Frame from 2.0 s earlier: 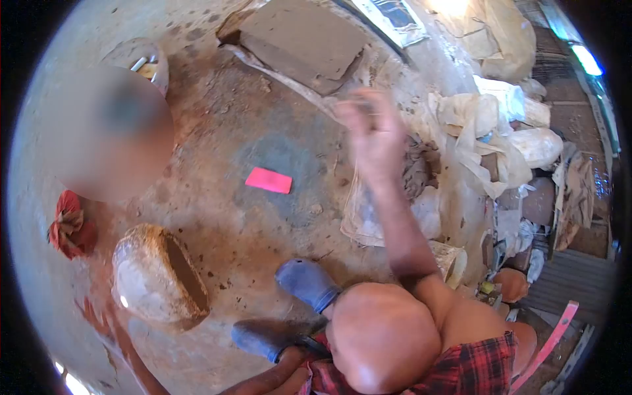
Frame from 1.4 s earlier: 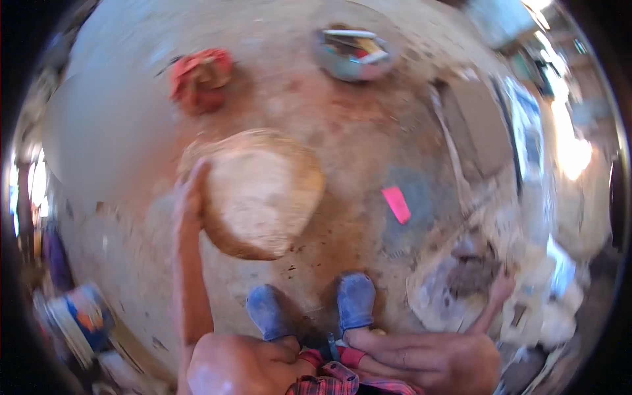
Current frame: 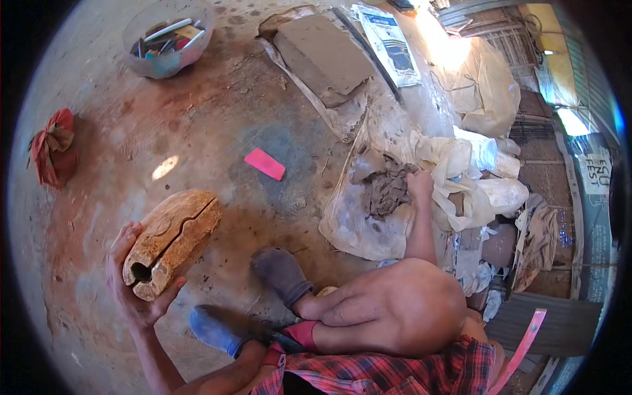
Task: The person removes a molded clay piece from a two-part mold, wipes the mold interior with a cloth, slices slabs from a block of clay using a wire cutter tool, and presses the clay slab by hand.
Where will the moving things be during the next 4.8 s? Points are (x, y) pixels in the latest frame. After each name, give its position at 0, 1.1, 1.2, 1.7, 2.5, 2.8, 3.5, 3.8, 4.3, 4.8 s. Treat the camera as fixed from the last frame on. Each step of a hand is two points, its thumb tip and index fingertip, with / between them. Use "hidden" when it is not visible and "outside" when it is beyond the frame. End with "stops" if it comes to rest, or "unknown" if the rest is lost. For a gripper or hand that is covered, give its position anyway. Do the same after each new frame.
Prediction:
plaster mold half with orange-stained interior: (181, 251) (183, 258) (183, 258) (183, 258) (183, 258) (180, 250) (172, 256) (181, 247) (171, 261) (168, 266)
tan plaster mold half with white flat back: (165, 232) (120, 385) (120, 385) (120, 385) (120, 385) (107, 269) (107, 287) (127, 262) (120, 270) (119, 268)
left hand: (182, 276)/(134, 232) (137, 303)/(125, 250) (148, 318)/(142, 264) (169, 332)/(175, 292) (32, 239)/(47, 241) (109, 236)/(119, 245) (111, 235)/(122, 244) (109, 235)/(119, 241) (104, 244)/(113, 248) (107, 243)/(114, 248)
right hand: (411, 169)/(414, 177) (157, 298)/(118, 302) (170, 298)/(128, 304) (171, 311)/(144, 311) (135, 169)/(114, 111) (106, 281)/(112, 259) (118, 288)/(122, 269) (143, 286)/(144, 270) (138, 281)/(139, 271) (138, 282)/(144, 268)

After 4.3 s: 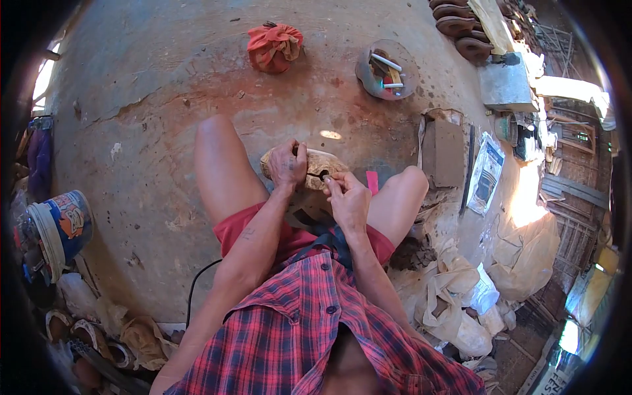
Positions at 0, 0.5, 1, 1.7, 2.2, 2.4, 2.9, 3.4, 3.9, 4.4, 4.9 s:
left hand: (303, 143)/(298, 147) (303, 144)/(297, 147) (302, 144)/(298, 148) (301, 144)/(296, 149) (301, 121)/(306, 126) (326, 128)/(339, 133) (329, 146)/(335, 156) (289, 142)/(285, 147) stops
right hand: (329, 179)/(330, 176) (324, 178)/(326, 176) (312, 189)/(320, 179) (296, 182)/(306, 184) (354, 149)/(360, 134) (331, 150)/(333, 125) (334, 160)/(335, 149) (339, 170)/(340, 166) (332, 174)/(328, 164) (329, 178)/(325, 173) (335, 188)/(326, 179)

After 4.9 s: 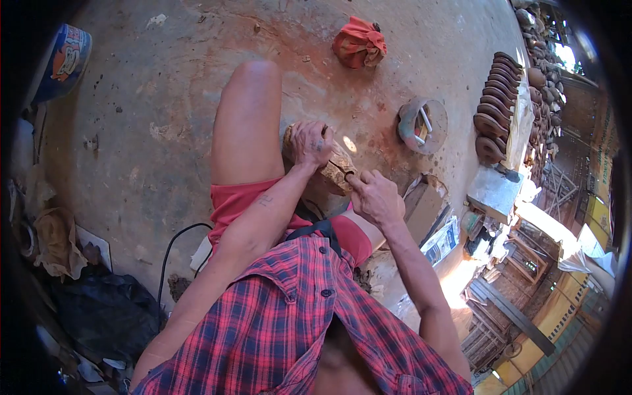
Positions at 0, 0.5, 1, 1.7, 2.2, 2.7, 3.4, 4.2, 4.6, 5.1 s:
right hand: (355, 191)/(351, 180) (347, 193)/(350, 182) (348, 196)/(353, 183) (348, 197)/(352, 183) (346, 195)/(350, 186) (337, 202)/(346, 189) (340, 194)/(349, 185) (329, 191)/(340, 184) (326, 183)/(336, 182) (403, 181)/(400, 180)

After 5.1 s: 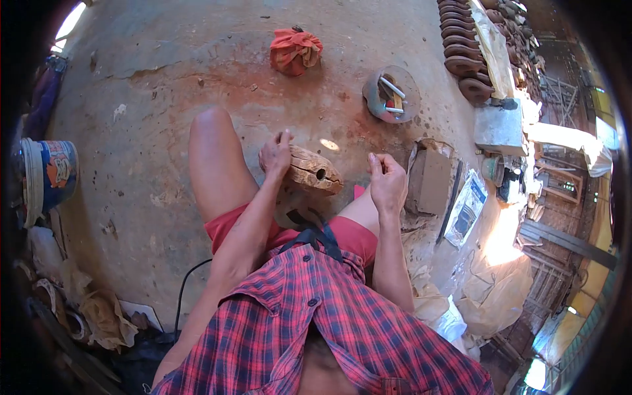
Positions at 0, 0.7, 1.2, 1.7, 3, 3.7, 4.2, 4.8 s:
left hand: (287, 132)/(287, 139) (324, 130)/(318, 129) (320, 167)/(314, 159) (322, 171)/(316, 161) (319, 170)/(317, 158) (320, 168)/(316, 156) (323, 165)/(317, 155) (316, 170)/(311, 159)
right hand: (370, 157)/(370, 157) (433, 249)/(440, 246) (336, 184)/(353, 171) (321, 177)/(334, 165) (321, 176)/(341, 160) stops

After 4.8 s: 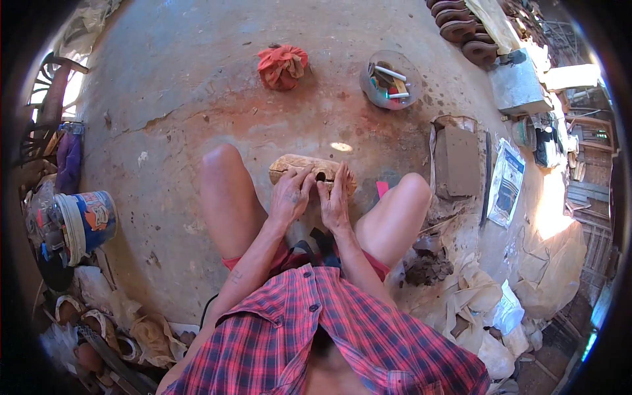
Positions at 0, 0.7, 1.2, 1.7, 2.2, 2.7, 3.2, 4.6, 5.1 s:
plaster mold half with orange-stained interior: (312, 181) (309, 183) (310, 192) (311, 199) (255, 211) (218, 217) (212, 217) (243, 212) (243, 212)
left hand: (313, 175)/(309, 165) (220, 141)/(220, 135) (268, 171)/(272, 164) (264, 176)/(271, 170) (212, 179)/(232, 170) (184, 218)/(186, 200) (176, 206)/(181, 209) (358, 187)/(352, 188) (358, 185)/(355, 186)
right hand: (318, 182)/(344, 163) (440, 172)/(445, 162) (360, 188)/(358, 177) (357, 195)/(355, 182) (287, 236)/(293, 219) (259, 243)/(262, 229) (358, 193)/(359, 189) (349, 186)/(350, 181) (347, 185)/(349, 182)

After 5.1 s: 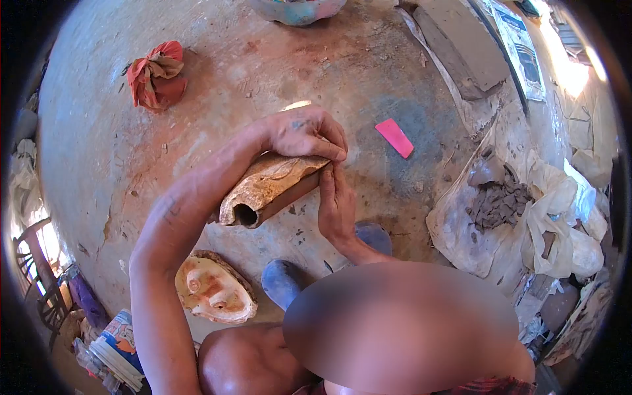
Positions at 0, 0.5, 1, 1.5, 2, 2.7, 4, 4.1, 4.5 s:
tan plaster mold half with white flat back: (274, 180) (269, 185) (262, 170) (230, 151) (253, 197) (291, 229) (290, 222) (293, 224) (293, 230)
molded brown clay vessel with two hollows: (283, 198) (293, 202) (270, 189) (232, 157) (248, 192) (286, 221) (272, 203) (269, 216) (266, 225)
left hand: (340, 162)/(338, 165) (262, 170)/(302, 152) (251, 177)/(261, 184) (148, 115)/(163, 120) (166, 248)/(184, 213) (217, 258)/(237, 241) (270, 155)/(276, 130) (302, 149)/(306, 132) (312, 159)/(322, 148)
right hand: (324, 171)/(330, 158) (329, 171)/(324, 161) (336, 163)/(325, 157) (346, 167)/(342, 156) (323, 184)/(305, 181) (350, 177)/(325, 183) (324, 204)/(317, 145) (322, 203)/(316, 147) (317, 199)/(315, 153)

